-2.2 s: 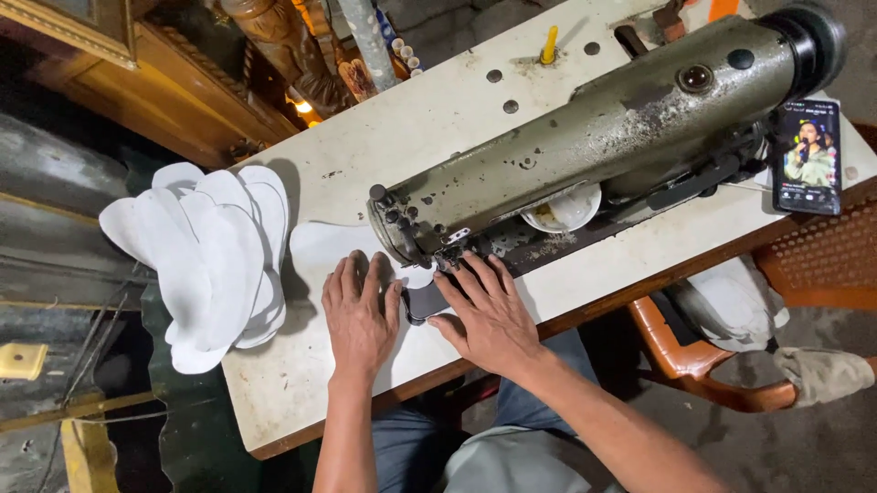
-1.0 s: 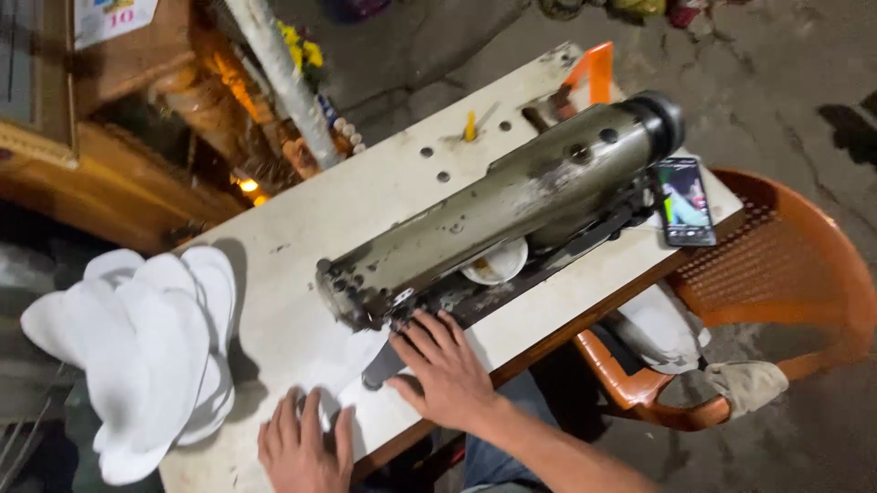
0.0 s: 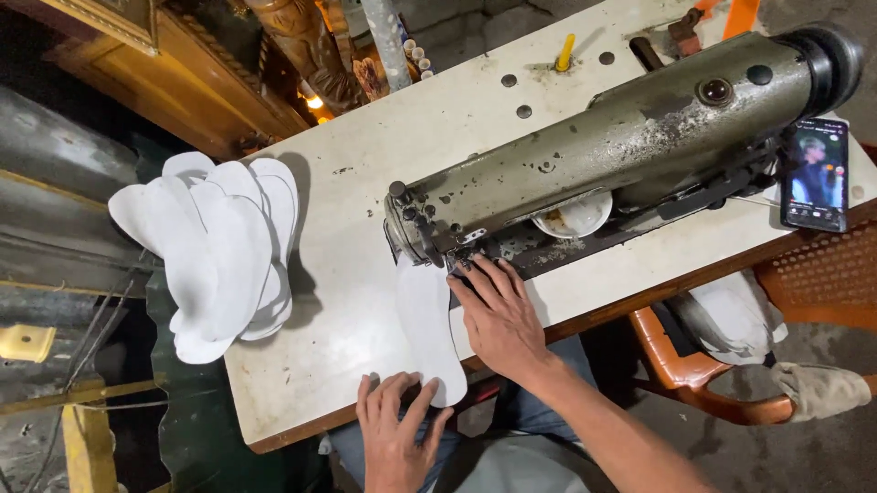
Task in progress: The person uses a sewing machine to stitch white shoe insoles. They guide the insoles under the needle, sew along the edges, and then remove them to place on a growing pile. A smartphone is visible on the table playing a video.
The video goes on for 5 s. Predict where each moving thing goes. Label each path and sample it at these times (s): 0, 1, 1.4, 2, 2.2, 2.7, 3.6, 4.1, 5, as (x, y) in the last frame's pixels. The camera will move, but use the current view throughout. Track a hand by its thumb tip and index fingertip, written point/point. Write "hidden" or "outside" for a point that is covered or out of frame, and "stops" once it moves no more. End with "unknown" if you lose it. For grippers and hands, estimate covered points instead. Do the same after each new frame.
white shoe insole: (428, 326) (432, 305) (438, 298) (435, 295) (435, 289) (434, 284) (431, 278) (429, 235) (413, 216)
left hand: (447, 408)/(434, 381) (455, 385)/(444, 366) (463, 374)/(451, 355) (467, 359)/(453, 341) (466, 352)/(452, 338) (463, 338)/(449, 325) (450, 319)/(437, 303) (445, 313)/(425, 286) (430, 299)/(409, 254)

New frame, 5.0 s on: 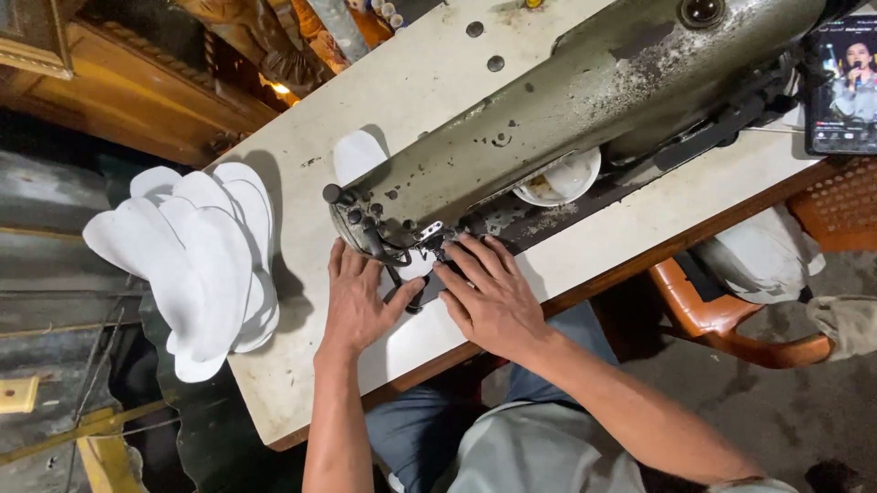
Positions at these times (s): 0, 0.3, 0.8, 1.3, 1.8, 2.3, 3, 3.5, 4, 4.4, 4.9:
white shoe insole: (382, 203) (377, 205) (345, 241) (355, 293) (396, 301) (420, 310) (429, 297) (405, 280) (400, 283) (429, 277) (423, 271)
white shoe insole: (765, 251) (765, 251) (765, 251) (765, 251) (765, 251) (765, 251) (765, 251) (765, 251) (766, 239) (747, 257) (768, 246)
left hand: (417, 285)/(390, 241) (419, 280)/(386, 234) (420, 293)/(379, 259) (426, 326)/(394, 296) (420, 357)/(393, 332) (459, 385)/(435, 353) (461, 374)/(438, 339) (435, 361)/(411, 326) (427, 357)/(408, 325) (455, 341)/(435, 310) (446, 334)/(427, 307)
right hand: (442, 293)/(435, 270) (430, 302)/(432, 267) (425, 304)/(430, 266) (420, 303)/(428, 263) (433, 295)/(425, 265) (436, 295)/(429, 268) (569, 338)/(583, 305) (697, 264)/(718, 244) (733, 253)/(754, 226) (739, 251)/(758, 227) (783, 248)/(790, 242)

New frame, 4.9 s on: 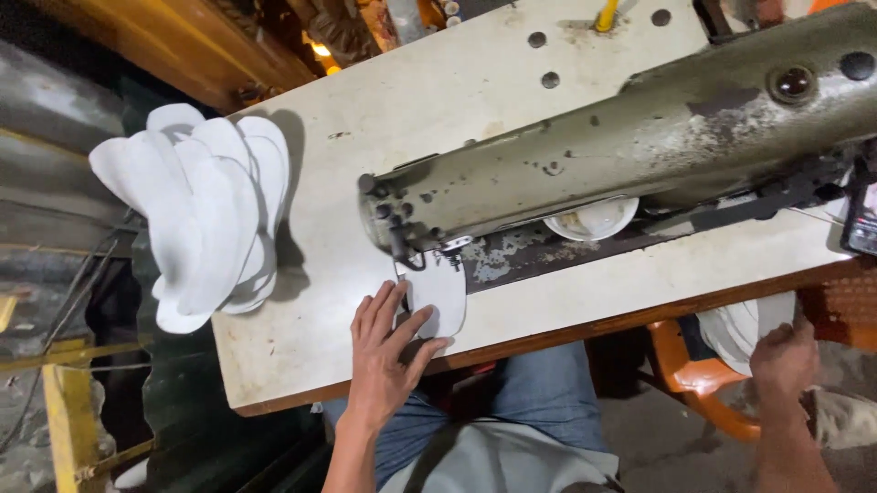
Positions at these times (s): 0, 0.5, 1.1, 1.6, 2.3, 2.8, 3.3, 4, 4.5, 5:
white shoe insole: (434, 274) (415, 272) (402, 255) (399, 249) (391, 231) (388, 228) (382, 220) (376, 204) (376, 198) (376, 189)
white shoe insole: (770, 322) (693, 353) (583, 388) (502, 365) (478, 383) (477, 393) (461, 376) (450, 366) (444, 360) (439, 354)
left hand: (444, 342)/(431, 311) (434, 336)/(419, 308) (427, 328)/(412, 294) (425, 321)/(409, 286) (421, 309)/(406, 279) (411, 304)/(405, 278) (410, 300)/(406, 280) (404, 286)/(402, 269) (404, 281)/(403, 262) (403, 273)/(401, 255)
right hand: (786, 328)/(794, 324) (703, 396)/(707, 394) (587, 437)/(591, 423) (518, 427)/(515, 404) (495, 435)/(484, 398) (493, 421)/(480, 398) (469, 401)/(461, 372) (475, 381)/(451, 364) (468, 369)/(443, 359) (463, 366)/(439, 349)

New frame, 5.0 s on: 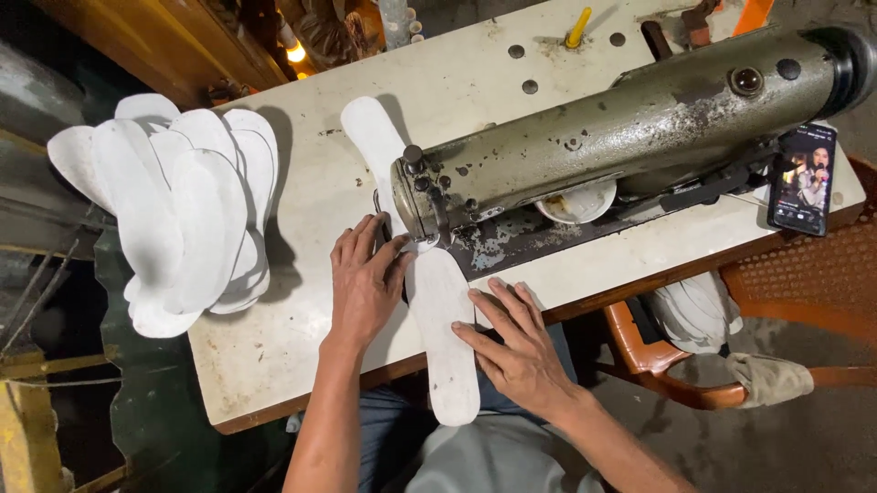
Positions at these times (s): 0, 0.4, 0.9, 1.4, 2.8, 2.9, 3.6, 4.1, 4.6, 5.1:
white shoe insole: (388, 171) (388, 162) (391, 154) (353, 151) (257, 205) (258, 206) (266, 204) stops
white shoe insole: (445, 336) (442, 328) (436, 321) (449, 309) (439, 289) (439, 291) (444, 282) (449, 278) (443, 277) (434, 272)
pile of white insoles: (174, 212) (174, 212) (174, 212) (174, 212) (230, 214) stops
left hand: (411, 255)/(407, 239) (407, 247)/(402, 230) (396, 216)/(387, 194) (352, 205)/(350, 177) (273, 244)/(184, 197) (273, 242)/(188, 199) (442, 328)/(435, 287) (447, 319)/(428, 268) (412, 275)/(410, 246) (415, 267)/(403, 240)
right hand: (474, 341)/(454, 323) (471, 332)/(450, 318) (463, 336)/(444, 310) (465, 343)/(462, 304) (465, 344)/(455, 302) (466, 345)/(456, 302) (467, 345)/(461, 299) (469, 346)/(472, 299) (467, 346)/(463, 303) (461, 350)/(454, 309)

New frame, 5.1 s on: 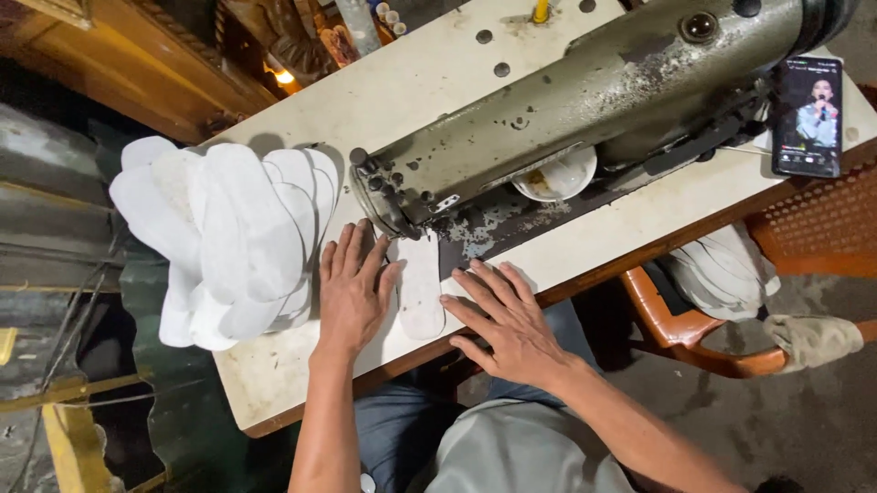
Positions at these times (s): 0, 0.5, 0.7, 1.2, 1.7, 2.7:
white shoe insole: (252, 223) (251, 224) (251, 224) (257, 224) (252, 220) (286, 348)
white shoe insole: (417, 267) (407, 258) (405, 257) (401, 249) stops
pile of white insoles: (226, 241) (232, 235) (228, 235) (233, 233) (229, 233) (266, 351)
left hand: (400, 265)/(386, 240) (230, 273)/(170, 264) (260, 273)/(177, 261) (262, 274)/(157, 258) (237, 254)/(157, 248) (288, 382)/(253, 366)
right hand: (450, 340)/(438, 301) (450, 339)/(436, 300) (448, 340)/(435, 302) (404, 363)/(392, 321) (287, 250)/(327, 227) (314, 350)/(320, 296)

